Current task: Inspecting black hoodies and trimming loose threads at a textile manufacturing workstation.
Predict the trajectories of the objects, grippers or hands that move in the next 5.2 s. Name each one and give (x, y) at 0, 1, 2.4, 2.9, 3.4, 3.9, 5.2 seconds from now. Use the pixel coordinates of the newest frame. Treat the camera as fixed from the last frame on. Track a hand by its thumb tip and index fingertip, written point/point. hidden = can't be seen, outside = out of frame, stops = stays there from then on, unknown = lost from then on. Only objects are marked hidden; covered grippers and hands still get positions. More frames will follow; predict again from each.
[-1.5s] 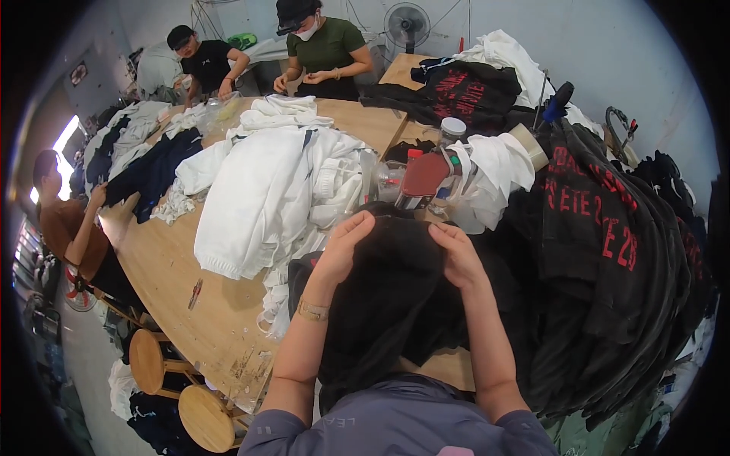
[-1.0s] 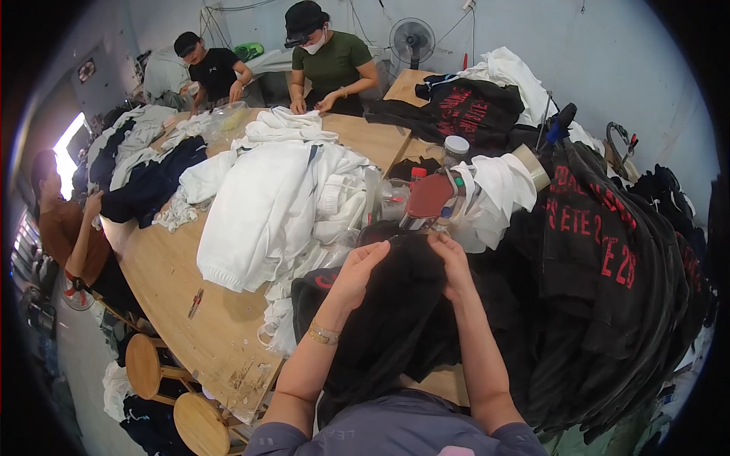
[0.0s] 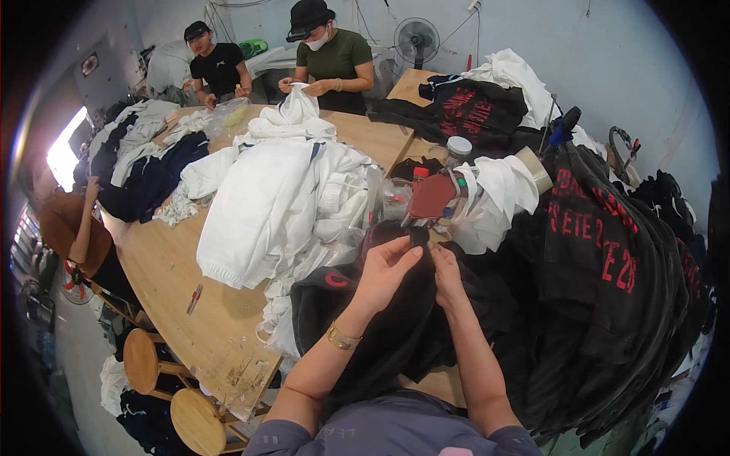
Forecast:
black zip hoodie with red lettering: (397, 321) (399, 321) (398, 318) (394, 317) (380, 320) (373, 324) (406, 307)
left hand: (417, 251)/(423, 239) (411, 253)/(414, 250) (401, 243)/(396, 237) (404, 243)/(388, 236) (298, 317)/(293, 313) (320, 296)/(308, 283) (383, 230)/(372, 224)
right hand: (428, 242)/(413, 245) (436, 255)/(425, 251) (414, 251)/(423, 245) (427, 242)/(433, 244) (471, 270)/(478, 254) (365, 300)/(351, 263) (407, 236)/(411, 253)

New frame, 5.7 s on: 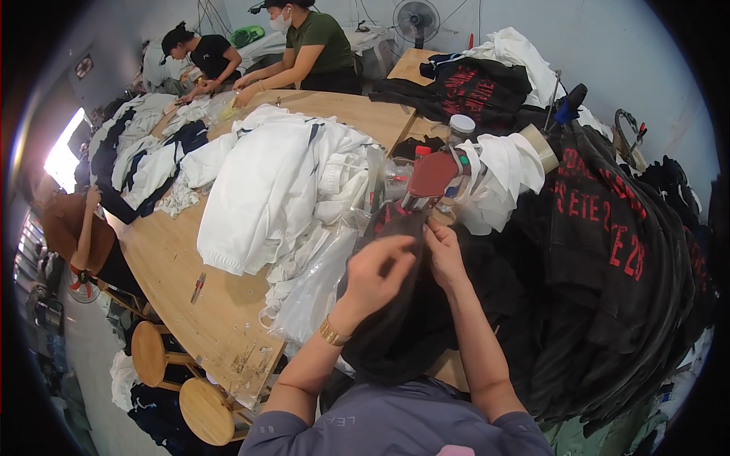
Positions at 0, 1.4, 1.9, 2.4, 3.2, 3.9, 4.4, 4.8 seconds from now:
black zip hoodie with red lettering: (413, 306) (396, 292) (377, 310) (370, 303) (378, 311) (374, 307) (374, 291) (378, 293)
left hand: (407, 255)/(403, 237) (145, 202)/(83, 184) (355, 300)/(326, 266) (330, 283)/(343, 286) (302, 268)/(300, 265) (316, 289)/(290, 260) (320, 214)/(316, 211) (339, 245)/(342, 233)
right hand: (419, 224)/(407, 224) (429, 246)/(421, 242) (351, 256)/(352, 253) (370, 290)/(361, 261) (348, 269)/(342, 242) (421, 301)/(417, 270) (410, 233)/(409, 211) (409, 263)/(407, 244)

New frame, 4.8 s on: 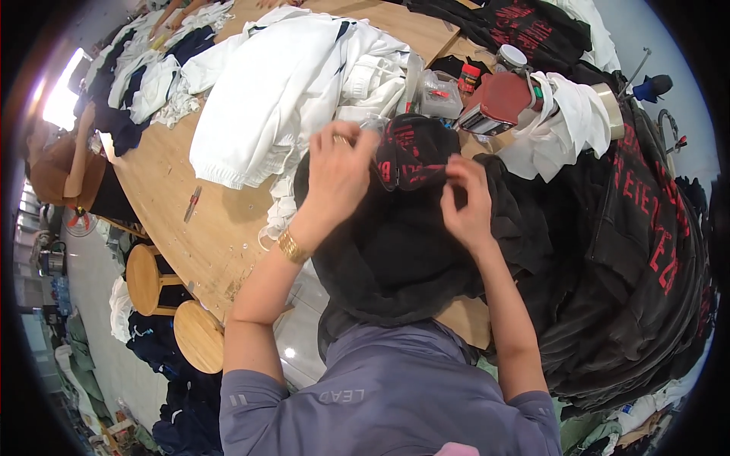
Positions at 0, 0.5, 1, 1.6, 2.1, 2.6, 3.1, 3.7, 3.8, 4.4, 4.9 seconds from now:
black zip hoodie with red lettering: (401, 222) (427, 223) (430, 225) (424, 219) (442, 247) (431, 234) (433, 223) (440, 221) (447, 227) (435, 225) (441, 213)
left hand: (360, 159)/(367, 144) (317, 137)/(312, 138) (335, 180)/(319, 161) (343, 238)/(360, 212) (284, 196)/(278, 216) (398, 264)/(392, 215) (408, 153)/(398, 165) (410, 148)/(394, 147) (426, 189)/(415, 181) (396, 186)/(392, 184) (418, 157)/(411, 144)
right hand: (441, 192)/(443, 170) (517, 268)/(528, 269) (498, 248)/(512, 237) (489, 303)/(487, 285) (569, 208)/(576, 191) (530, 243)/(541, 228) (472, 181)/(480, 171) (439, 190)/(447, 178) (442, 189)/(448, 179) (438, 200)/(445, 191) (462, 151)/(470, 152)

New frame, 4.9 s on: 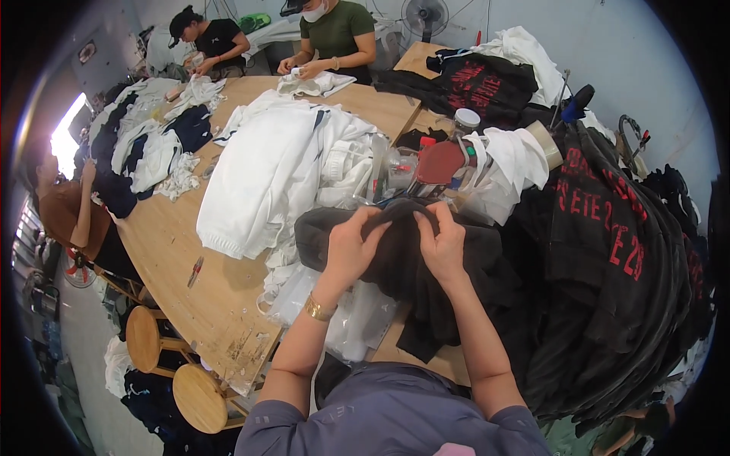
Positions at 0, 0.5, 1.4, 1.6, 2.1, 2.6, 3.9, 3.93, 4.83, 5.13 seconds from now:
black zip hoodie with red lettering: (408, 268) (415, 248) (431, 262) (432, 261) (389, 295) (375, 297) (407, 296) (407, 295) (415, 279) (362, 299)
left hand: (385, 225)/(378, 215) (396, 187)/(388, 184) (330, 215)/(319, 213) (365, 243)/(343, 216) (296, 247)/(298, 241) (395, 332)/(370, 263) (403, 268)/(398, 250) (404, 274)/(397, 251) (440, 275)/(427, 216) (353, 311)/(338, 274)
right hand: (418, 214)/(425, 214) (437, 199)/(440, 209) (493, 228)/(493, 230) (489, 233)/(488, 236) (412, 355)/(404, 336) (419, 283)/(430, 259) (454, 287)/(455, 281) (456, 282)/(459, 278) (499, 230)/(504, 226) (404, 304)/(404, 295)

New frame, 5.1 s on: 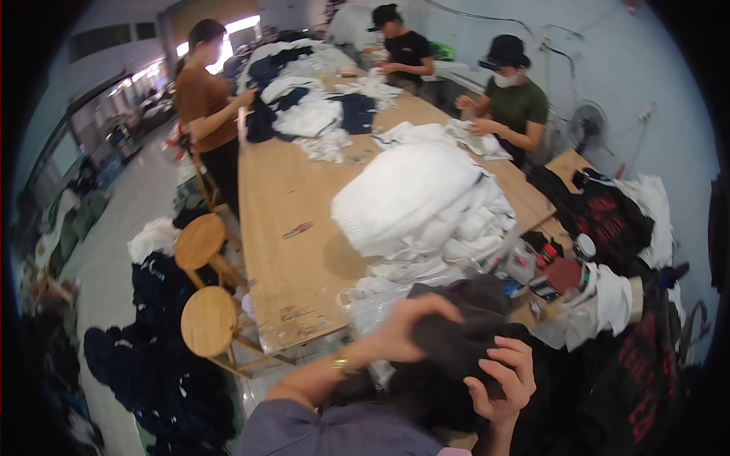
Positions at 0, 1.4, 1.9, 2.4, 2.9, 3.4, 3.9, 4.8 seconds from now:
black zip hoodie with red lettering: (456, 348) (471, 350) (453, 366) (442, 355) (438, 347) (439, 351) (429, 347) (435, 345)
left hand: (441, 352)/(451, 317) (363, 269)/(372, 254) (395, 323)/(396, 304) (414, 394)/(404, 374) (463, 349)/(459, 328) (464, 334)/(479, 324) (468, 343)/(474, 335) (485, 334)/(473, 317)
right hand: (483, 370)/(492, 363) (584, 396)/(585, 392) (527, 387)/(533, 387) (489, 305)/(480, 325) (488, 336)/(475, 337) (425, 412)/(430, 412) (503, 314)/(497, 332) (493, 314)/(492, 328)

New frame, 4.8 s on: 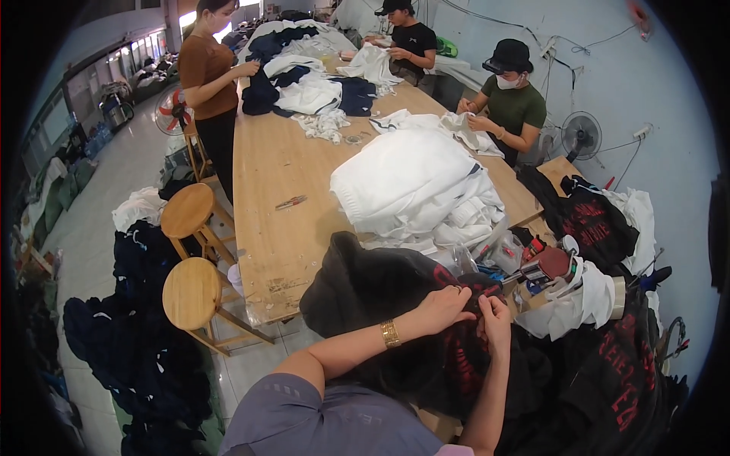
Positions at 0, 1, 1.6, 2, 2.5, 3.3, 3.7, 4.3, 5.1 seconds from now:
black zip hoodie with red lettering: (422, 325) (416, 329) (419, 327) (428, 333) (427, 333) (425, 358) (442, 340) (430, 348) (450, 336)
left hand: (471, 316)/(460, 298) (467, 302)/(472, 316) (465, 313)/(452, 314) (421, 315)/(404, 313) (424, 323)/(408, 319) (440, 331)/(423, 326) (436, 313)/(418, 318) (480, 322)/(439, 335) (404, 240)/(396, 236)
right hand: (481, 297)/(479, 310) (494, 301)/(489, 312) (481, 305)/(486, 313) (511, 308)/(516, 315) (520, 318)/(522, 325) (455, 339)/(464, 324) (434, 340)/(450, 335) (434, 346)/(450, 342) (510, 367)/(528, 363)

